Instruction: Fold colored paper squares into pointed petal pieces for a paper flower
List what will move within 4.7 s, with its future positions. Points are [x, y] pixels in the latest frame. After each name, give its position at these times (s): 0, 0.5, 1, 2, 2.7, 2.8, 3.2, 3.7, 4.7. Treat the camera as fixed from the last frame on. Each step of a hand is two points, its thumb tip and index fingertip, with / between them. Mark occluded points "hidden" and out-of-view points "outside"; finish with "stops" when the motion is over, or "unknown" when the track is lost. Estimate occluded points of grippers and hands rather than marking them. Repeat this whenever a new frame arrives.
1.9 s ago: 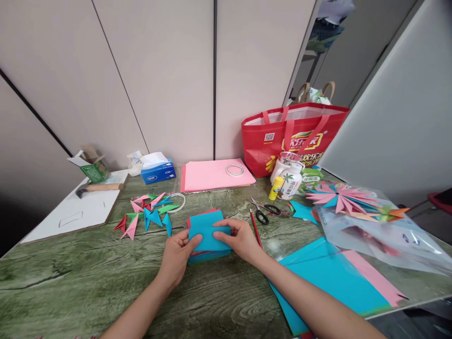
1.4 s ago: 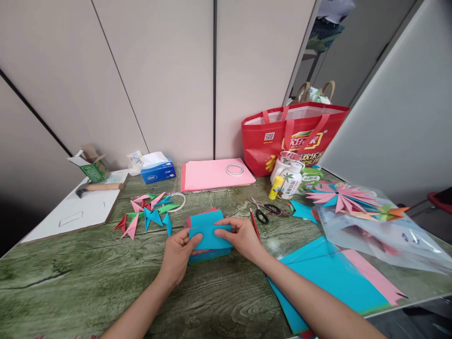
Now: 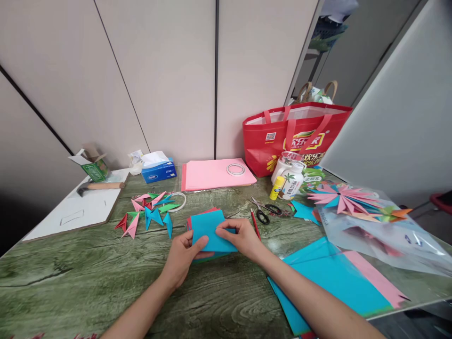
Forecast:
left hand: [209, 238]/[211, 233] [215, 246]/[213, 242] [209, 239]/[201, 215] [210, 246]/[216, 237] [211, 245]/[217, 237] [212, 246]/[217, 236] [207, 241]/[209, 230] [208, 243]/[209, 230] [209, 243]/[208, 234]
right hand: [216, 231]/[216, 235] [216, 231]/[216, 234] [219, 228]/[218, 230] [219, 229]/[218, 228] [218, 230]/[217, 228] [219, 230]/[218, 226] [215, 244]/[219, 211] [215, 245]/[216, 230] [216, 244]/[215, 224]

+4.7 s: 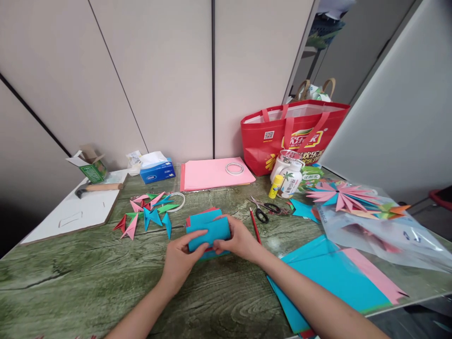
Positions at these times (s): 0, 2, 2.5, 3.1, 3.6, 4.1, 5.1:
blue paper square: [210, 233] [225, 208] [229, 206] [216, 212] [211, 225] [209, 237] [214, 225]
right hand: [214, 244]/[214, 223] [227, 211]/[229, 213] [233, 204]/[228, 208] [220, 222]/[221, 209] [211, 242]/[208, 216] [210, 264]/[203, 219] [218, 232]/[215, 224]

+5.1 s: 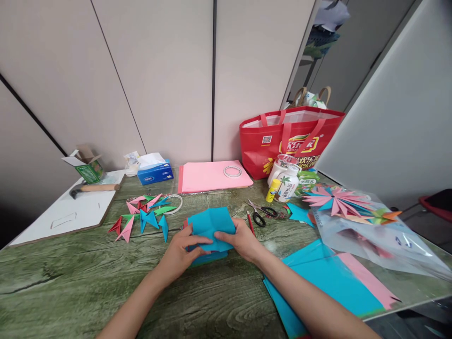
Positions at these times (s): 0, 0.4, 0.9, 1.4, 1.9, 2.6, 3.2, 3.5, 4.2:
left hand: [207, 248]/[216, 245] [210, 253]/[215, 251] [210, 242]/[188, 211] [210, 240]/[207, 233] [209, 240]/[207, 234] [210, 240]/[209, 234] [209, 239]/[209, 234] [214, 246]/[211, 248] [213, 245]/[210, 250]
right hand: [216, 236]/[213, 227] [216, 236]/[213, 232] [207, 250]/[208, 234] [209, 250]/[210, 237] [208, 250]/[210, 238] [208, 249]/[208, 231] [209, 249]/[210, 240] [210, 250]/[212, 240] [212, 247]/[213, 239]

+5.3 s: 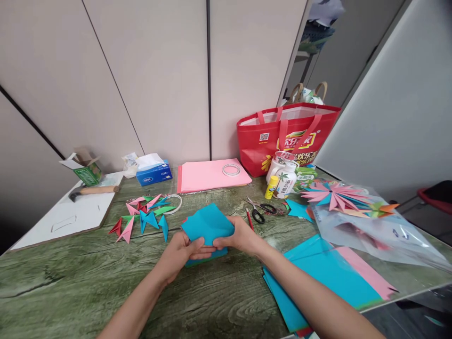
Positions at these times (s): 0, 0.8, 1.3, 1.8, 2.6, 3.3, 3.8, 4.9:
blue paper square: [208, 225] [205, 219] [200, 218] [208, 219] [209, 220] [209, 220] [207, 219] [209, 225]
left hand: [210, 241]/[215, 240] [200, 234]/[203, 219] [197, 229]/[199, 219] [201, 231]/[203, 219] [207, 236]/[208, 223] [211, 240]/[207, 226] [210, 241]/[209, 230] [209, 245]/[209, 236]
right hand: [215, 245]/[215, 234] [209, 229]/[211, 224] [217, 215]/[209, 213] [214, 240]/[211, 233] [213, 232]/[218, 229] [213, 234]/[214, 231] [212, 234]/[214, 231] [224, 222]/[220, 217]

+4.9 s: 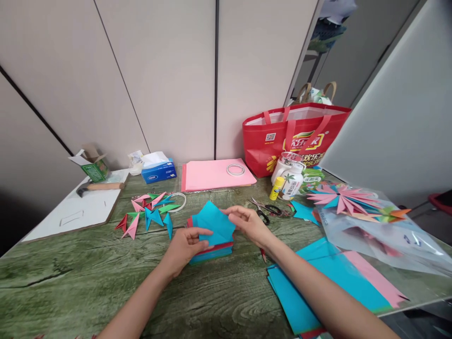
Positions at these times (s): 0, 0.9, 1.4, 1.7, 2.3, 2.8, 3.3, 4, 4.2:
left hand: [214, 243]/[214, 235] [199, 225]/[199, 217] [207, 232]/[207, 221] [214, 238]/[215, 226] [217, 241]/[213, 222] [216, 240]/[212, 222] [218, 242]/[213, 221] [215, 240]/[212, 221] [213, 240]/[211, 220]
right hand: [229, 221]/[225, 216] [221, 235]/[212, 229] [217, 247]/[217, 234] [217, 240]/[224, 230] [217, 237]/[222, 234] [217, 236]/[218, 232] [218, 235]/[218, 231] [220, 235]/[222, 224] [225, 227]/[224, 222]

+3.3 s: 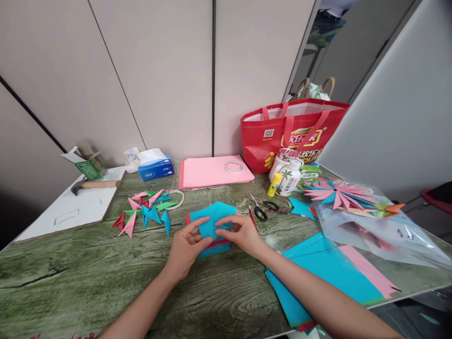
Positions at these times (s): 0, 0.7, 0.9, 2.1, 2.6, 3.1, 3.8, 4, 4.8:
blue paper square: [213, 221] [212, 221] [211, 221] [210, 227] [210, 228] [209, 230] [210, 224] [210, 222] [207, 217]
left hand: [215, 238]/[210, 218] [213, 237]/[209, 218] [211, 237]/[208, 217] [204, 228]/[203, 215] [206, 232]/[205, 215] [207, 234]/[203, 217] [209, 233]/[209, 216] [212, 236]/[206, 215] [208, 233]/[201, 211]
right hand: [215, 232]/[216, 228] [218, 232]/[220, 221] [223, 224]/[222, 219] [221, 235]/[212, 229] [218, 247]/[214, 234] [216, 245]/[212, 236] [218, 227]/[224, 230] [219, 227]/[221, 227] [221, 227]/[220, 219]

